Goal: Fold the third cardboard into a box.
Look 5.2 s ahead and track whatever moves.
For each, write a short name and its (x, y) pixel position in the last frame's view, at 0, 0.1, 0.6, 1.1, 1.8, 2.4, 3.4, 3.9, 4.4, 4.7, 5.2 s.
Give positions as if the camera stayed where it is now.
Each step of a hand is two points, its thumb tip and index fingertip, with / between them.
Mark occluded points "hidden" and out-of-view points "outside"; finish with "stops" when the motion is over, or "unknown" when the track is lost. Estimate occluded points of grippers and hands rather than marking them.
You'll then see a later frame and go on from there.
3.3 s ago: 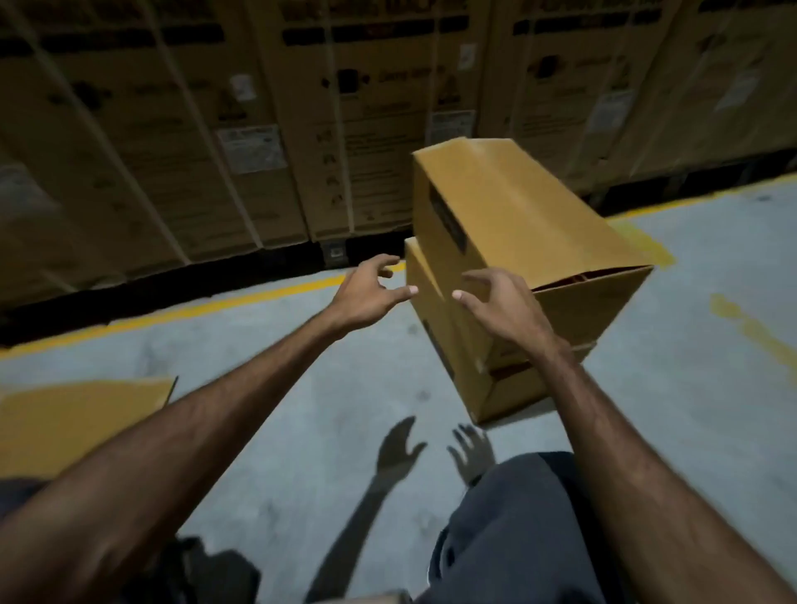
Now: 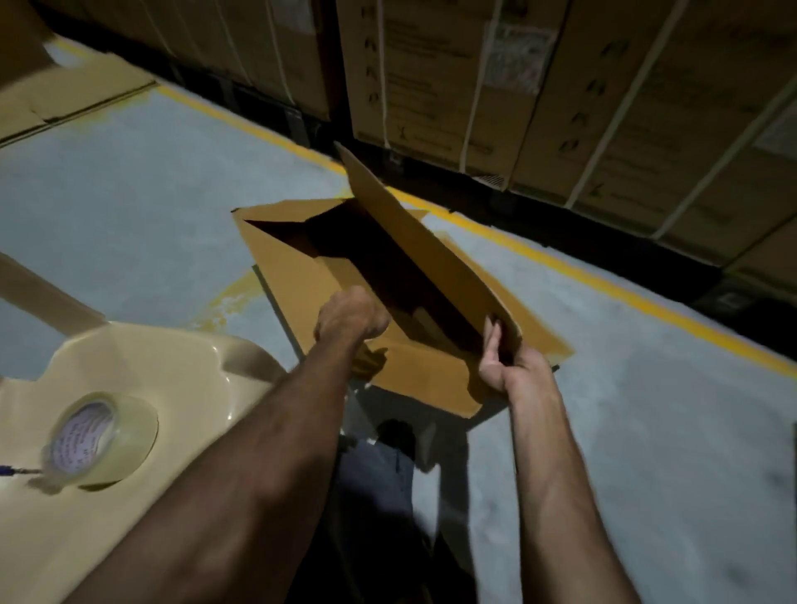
brown cardboard box: (392, 296) (423, 306) (585, 417) (629, 443) (662, 452) (687, 464) (723, 519) (721, 483) (701, 465) (703, 456) (661, 419)
left hand: (385, 312)/(361, 314) (420, 329)/(383, 312) (506, 433)/(452, 413) (544, 406)/(518, 394) (529, 386)/(519, 366) (539, 392)/(525, 360) (524, 459)/(569, 437) (558, 454)/(571, 418) (606, 457)/(622, 411) (614, 416)/(625, 376) (598, 376)/(620, 338)
right hand: (519, 341)/(490, 337) (574, 373)/(542, 357) unknown

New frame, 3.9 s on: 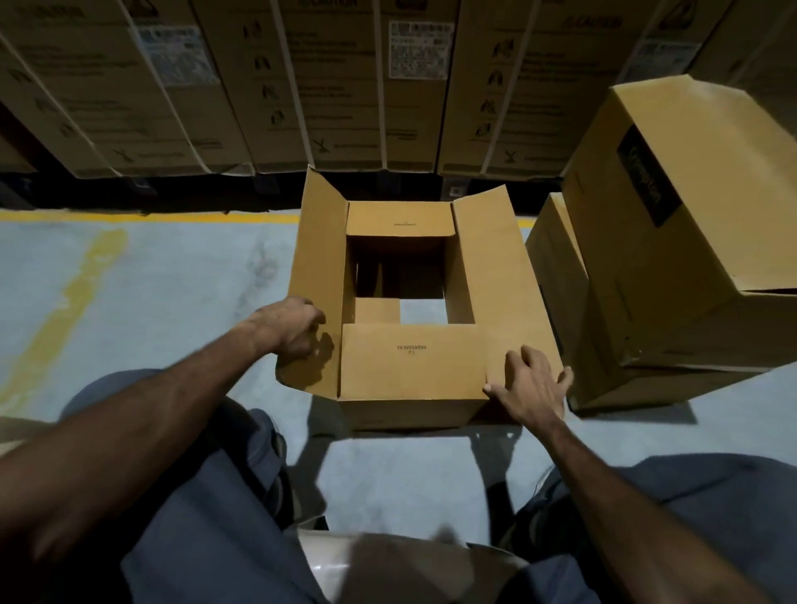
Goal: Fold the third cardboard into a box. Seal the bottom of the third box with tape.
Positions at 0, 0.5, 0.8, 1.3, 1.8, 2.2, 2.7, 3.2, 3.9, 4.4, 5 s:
left hand: (316, 348)/(323, 320) (353, 331)/(357, 297) (347, 302)/(349, 272) (330, 282)/(338, 248) (393, 343)/(389, 314) (385, 366)/(391, 327) (387, 348)/(395, 317) (386, 363)/(400, 327) (349, 298)/(349, 291) (363, 284)/(357, 265) (65, 370)/(76, 342)
right hand: (486, 384)/(509, 360) (480, 379)/(499, 348) (441, 320)/(454, 282) (395, 266)/(397, 241) (435, 268)/(443, 247) (529, 287)/(548, 288) (423, 333)/(427, 311) (423, 348)/(425, 319) (382, 284)/(400, 267) (386, 327)/(402, 300) (162, 327)/(175, 323)

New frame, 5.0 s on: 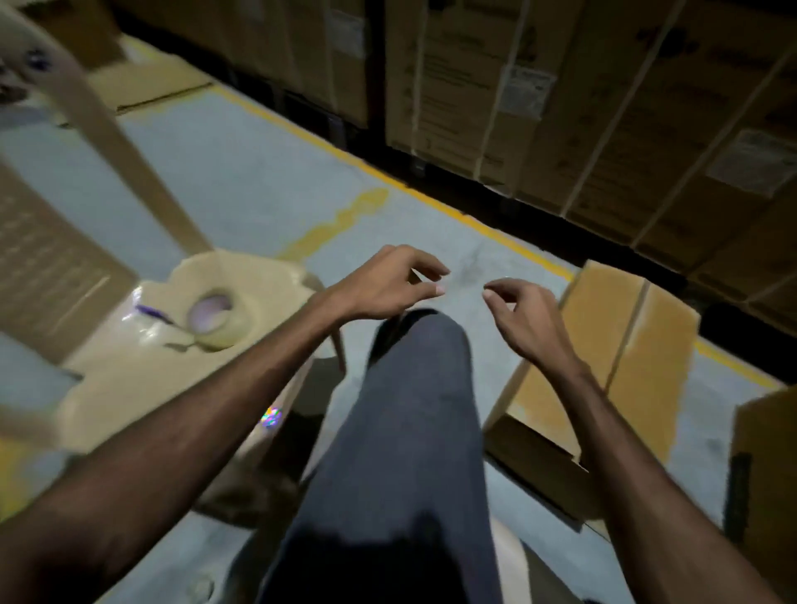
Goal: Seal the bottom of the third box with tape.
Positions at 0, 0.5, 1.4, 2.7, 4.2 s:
roll of clear tape: (218, 319) (218, 319) (342, 265) (689, 327) (670, 303)
blue-handled scissors: (158, 315) (158, 315) (377, 217) (780, 334) (732, 306)
left hand: (445, 287)/(446, 272) (174, 332)/(181, 326) (305, 262)/(307, 263) (710, 325)/(704, 322) (707, 287)/(700, 262)
right hand: (486, 291)/(484, 291) (228, 325)/(218, 305) (341, 291)/(347, 288) (772, 329)/(760, 334) (720, 296)/(719, 310)

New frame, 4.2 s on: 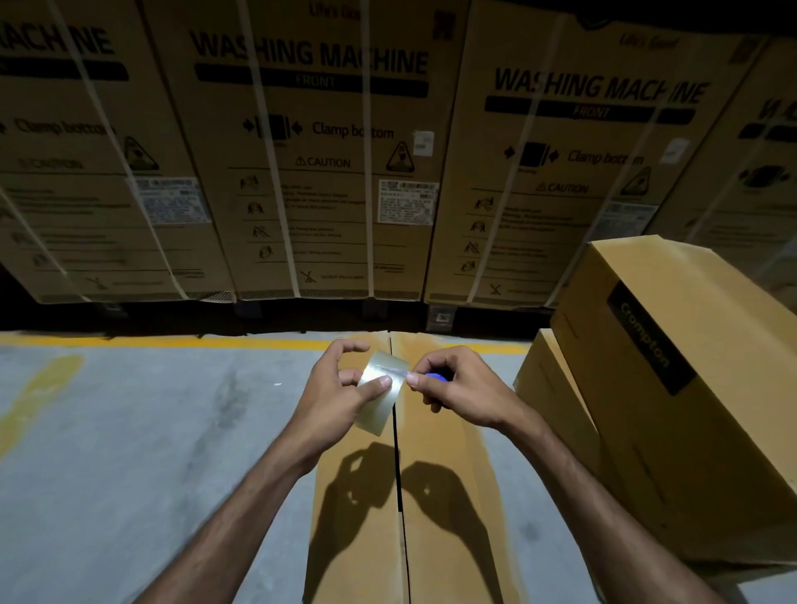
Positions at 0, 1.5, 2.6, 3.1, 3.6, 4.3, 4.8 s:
roll of clear tape: (380, 392) (379, 394) (389, 415) (392, 419) (391, 430) (386, 424) (400, 423)
blue-handled scissors: (421, 377) (420, 385) (423, 391) (414, 392) (412, 390) (409, 392) (424, 388)
left hand: (389, 372)/(372, 344) (388, 382)/(385, 356) (393, 388)/(406, 376) (388, 400)/(406, 380) (390, 401)/(405, 386) (391, 383)/(394, 388) (398, 384)/(401, 386)
right hand: (406, 373)/(413, 389) (406, 376)/(410, 393) (414, 386)/(421, 383) (429, 376)/(431, 379) (428, 366)/(429, 359) (418, 389)/(417, 373) (427, 379)/(434, 369)

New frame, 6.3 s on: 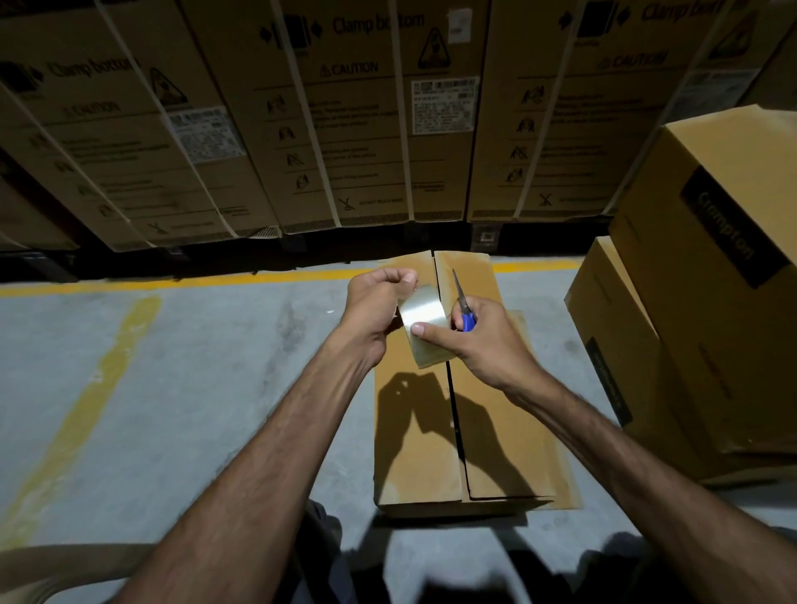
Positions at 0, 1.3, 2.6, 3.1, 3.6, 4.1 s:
roll of clear tape: (427, 328) (460, 339) (439, 272) stops
blue-handled scissors: (464, 308) (497, 350) (458, 275) (455, 259) stops
left hand: (413, 282)/(417, 279) (438, 288)/(443, 284) (431, 246)/(432, 243) (433, 251)/(433, 247) (430, 260)/(430, 256) (422, 264)/(433, 263)
right hand: (415, 325)/(459, 328) (452, 353)/(459, 347) (437, 259)/(436, 278) (434, 237)/(436, 271) (434, 245)/(444, 260) (434, 242)/(435, 262)

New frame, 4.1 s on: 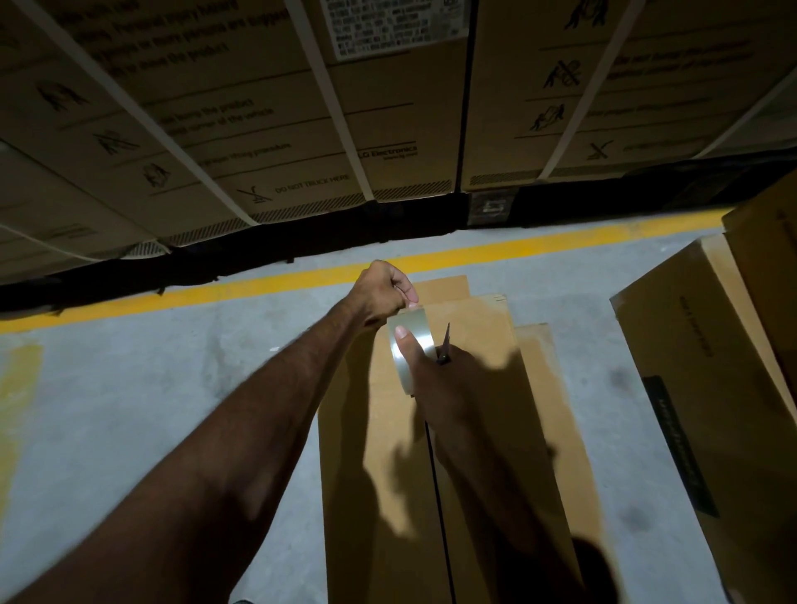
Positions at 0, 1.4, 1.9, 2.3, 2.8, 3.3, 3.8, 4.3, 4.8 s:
roll of clear tape: (412, 349) (417, 370) (440, 512) (456, 569) outside outside outside outside outside
blue-handled scissors: (445, 347) (443, 374) (471, 516) (491, 571) outside outside outside outside outside
left hand: (391, 306)/(410, 308) (415, 305)/(378, 326) (416, 306)/(379, 326) (412, 303)/(390, 323) (364, 509)/(323, 472) outside outside outside outside
right hand: (403, 324)/(410, 361) (404, 363)/(413, 391) (429, 506)/(427, 498) unknown

